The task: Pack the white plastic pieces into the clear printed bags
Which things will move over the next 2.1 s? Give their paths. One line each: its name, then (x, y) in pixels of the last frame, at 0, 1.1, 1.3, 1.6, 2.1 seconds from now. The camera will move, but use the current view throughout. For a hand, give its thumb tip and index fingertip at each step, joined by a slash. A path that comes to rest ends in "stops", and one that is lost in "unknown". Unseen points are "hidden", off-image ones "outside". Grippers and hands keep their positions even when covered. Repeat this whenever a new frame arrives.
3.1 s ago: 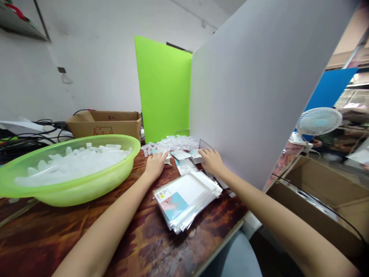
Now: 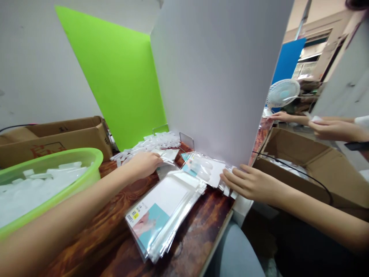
bunch of filled printed bags: (206, 170) (190, 157) (191, 157) (187, 156) (186, 155)
right hand: (233, 180)/(220, 176) (213, 166)/(200, 156) (224, 173)/(202, 158) (209, 166)/(196, 157) (201, 164)/(192, 159)

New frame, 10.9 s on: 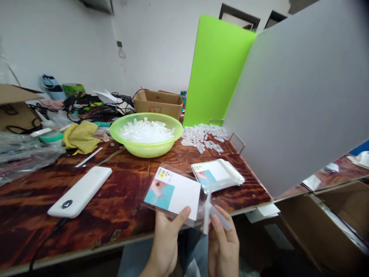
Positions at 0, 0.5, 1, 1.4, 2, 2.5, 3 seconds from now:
clear printed bag: (174, 195) (167, 198) (162, 196) (152, 196) (163, 198) stops
white plastic piece: (220, 219) (197, 221) (190, 222) (178, 219) (175, 218) hidden hidden
left hand: (187, 204)/(168, 187) (178, 205)/(174, 195) (165, 203)/(168, 199) (164, 201)/(165, 196) (167, 203)/(170, 196) (166, 204)/(170, 195) (166, 204)/(170, 199)
right hand: (211, 218)/(212, 209) (192, 223)/(191, 213) (189, 230)/(189, 212) (181, 229)/(181, 221) (180, 227)/(176, 214) (170, 220)/(165, 211) (165, 211)/(162, 207)

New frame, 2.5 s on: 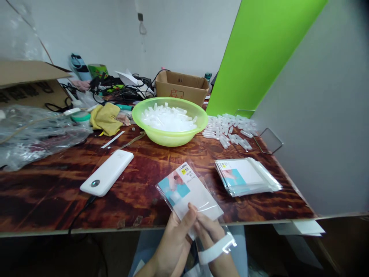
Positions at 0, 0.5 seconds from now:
right hand: (195, 221)/(189, 209) (189, 210)/(185, 203)

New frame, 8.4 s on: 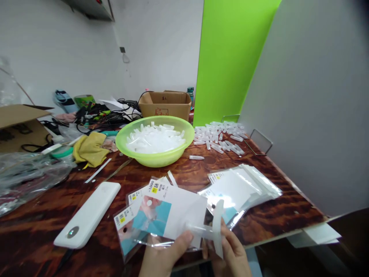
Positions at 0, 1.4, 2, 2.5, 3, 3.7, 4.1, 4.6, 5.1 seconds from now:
clear printed bag: (176, 215) (178, 224) (146, 195) (135, 202) stops
white plastic piece: (201, 230) (164, 238) hidden hidden hidden hidden hidden hidden hidden
clear printed bag: (234, 194) (234, 194) (232, 192) (224, 194) (187, 200) (151, 205) (152, 205) (168, 206) (185, 217)
white plastic piece: (197, 158) (197, 158) (197, 158) (197, 158) (197, 158) (193, 156) (194, 185) (206, 241) (184, 260)
left hand: (188, 227)/(170, 205) (184, 235)/(184, 219) (151, 203)/(146, 214) (171, 243)/(168, 229) unknown
right hand: (224, 245)/(220, 232) (191, 240)/(180, 232) (223, 223)/(222, 203) (217, 228)/(209, 223) (188, 178)/(190, 177) (194, 159)/(197, 156) (204, 180)/(201, 180) (219, 237)/(215, 229) (207, 250)/(193, 238)

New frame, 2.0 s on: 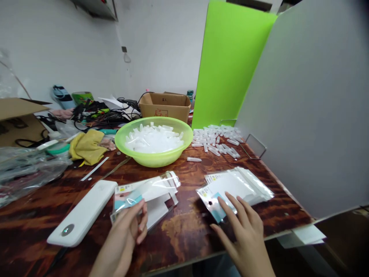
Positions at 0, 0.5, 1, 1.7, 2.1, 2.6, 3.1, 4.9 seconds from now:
clear printed bag: (144, 194) (132, 200) stops
clear printed bag: (228, 192) (220, 194) (184, 199) (148, 203) (149, 204) (165, 205) (181, 217) (150, 196)
white plastic piece: (194, 159) (194, 159) (194, 159) (191, 157) (192, 184) (203, 235) (182, 252) hidden
left hand: (150, 201)/(145, 212) (168, 240)/(165, 227) unknown
right hand: (219, 222)/(218, 203) (213, 226)/(206, 220) (186, 178)/(188, 177) (192, 160)/(195, 157) (202, 180)/(198, 181) (215, 233)/(211, 226) (203, 246)/(190, 235) unknown

